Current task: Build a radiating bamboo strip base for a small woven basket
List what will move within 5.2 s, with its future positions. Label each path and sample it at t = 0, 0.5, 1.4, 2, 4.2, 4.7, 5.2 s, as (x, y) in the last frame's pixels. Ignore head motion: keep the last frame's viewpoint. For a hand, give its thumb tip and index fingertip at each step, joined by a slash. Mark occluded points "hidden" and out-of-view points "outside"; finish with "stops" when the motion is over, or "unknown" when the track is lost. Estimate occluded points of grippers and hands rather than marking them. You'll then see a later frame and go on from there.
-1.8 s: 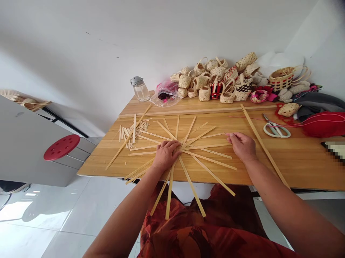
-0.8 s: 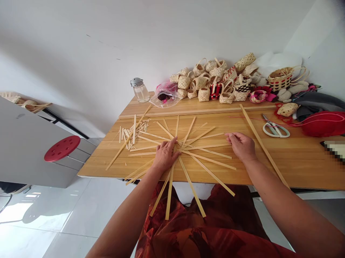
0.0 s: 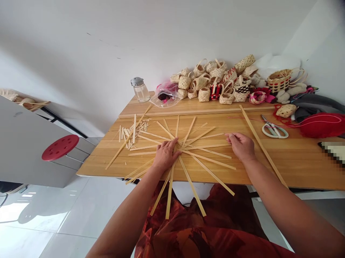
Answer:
small bunch of long bamboo strips: (263, 147) (263, 147) (263, 147) (263, 147) hidden (151, 134) (123, 140)

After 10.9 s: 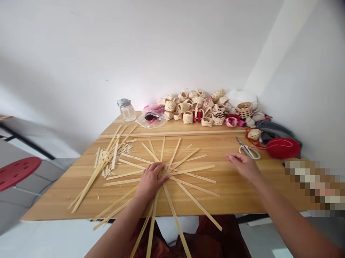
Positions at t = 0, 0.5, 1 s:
right hand: (229, 156)/(226, 156) (228, 157)/(227, 157) (251, 172)/(249, 173)

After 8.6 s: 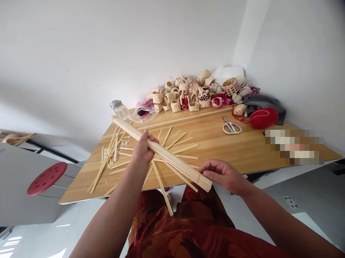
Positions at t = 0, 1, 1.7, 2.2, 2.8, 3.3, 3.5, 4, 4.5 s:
thick bundle of bamboo strips: (159, 150) (143, 169) (126, 166) (123, 163) (122, 164) (128, 160) (122, 161) (138, 165) (166, 168)
left hand: (149, 130)/(148, 134) (140, 141)/(138, 145) (122, 141)/(120, 146) (116, 140)/(114, 145) (116, 143)/(113, 147) (124, 142)/(122, 146) (116, 143)/(113, 146) (128, 145)/(127, 150) (156, 151)/(162, 153)
right hand: (203, 173)/(200, 174) (173, 208)/(171, 204) (150, 201)/(158, 203) (165, 205)/(170, 199) (159, 200)/(169, 206) (157, 191)/(163, 195) (162, 191)/(169, 199) (200, 127)/(201, 127) (157, 180)/(160, 155)

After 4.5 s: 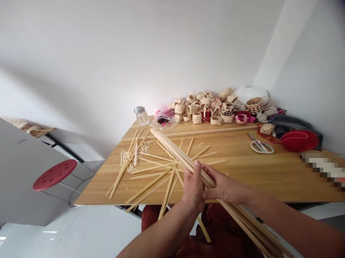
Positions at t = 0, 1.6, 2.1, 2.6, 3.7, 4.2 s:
thick bundle of bamboo strips: (208, 182) (222, 222) (247, 207) (265, 195) (260, 160) (249, 150)
left hand: (198, 161)/(198, 164) (175, 178)/(176, 172) (182, 159)/(182, 161) (213, 116)/(215, 115) (180, 172)/(181, 162) (181, 176)/(183, 164)

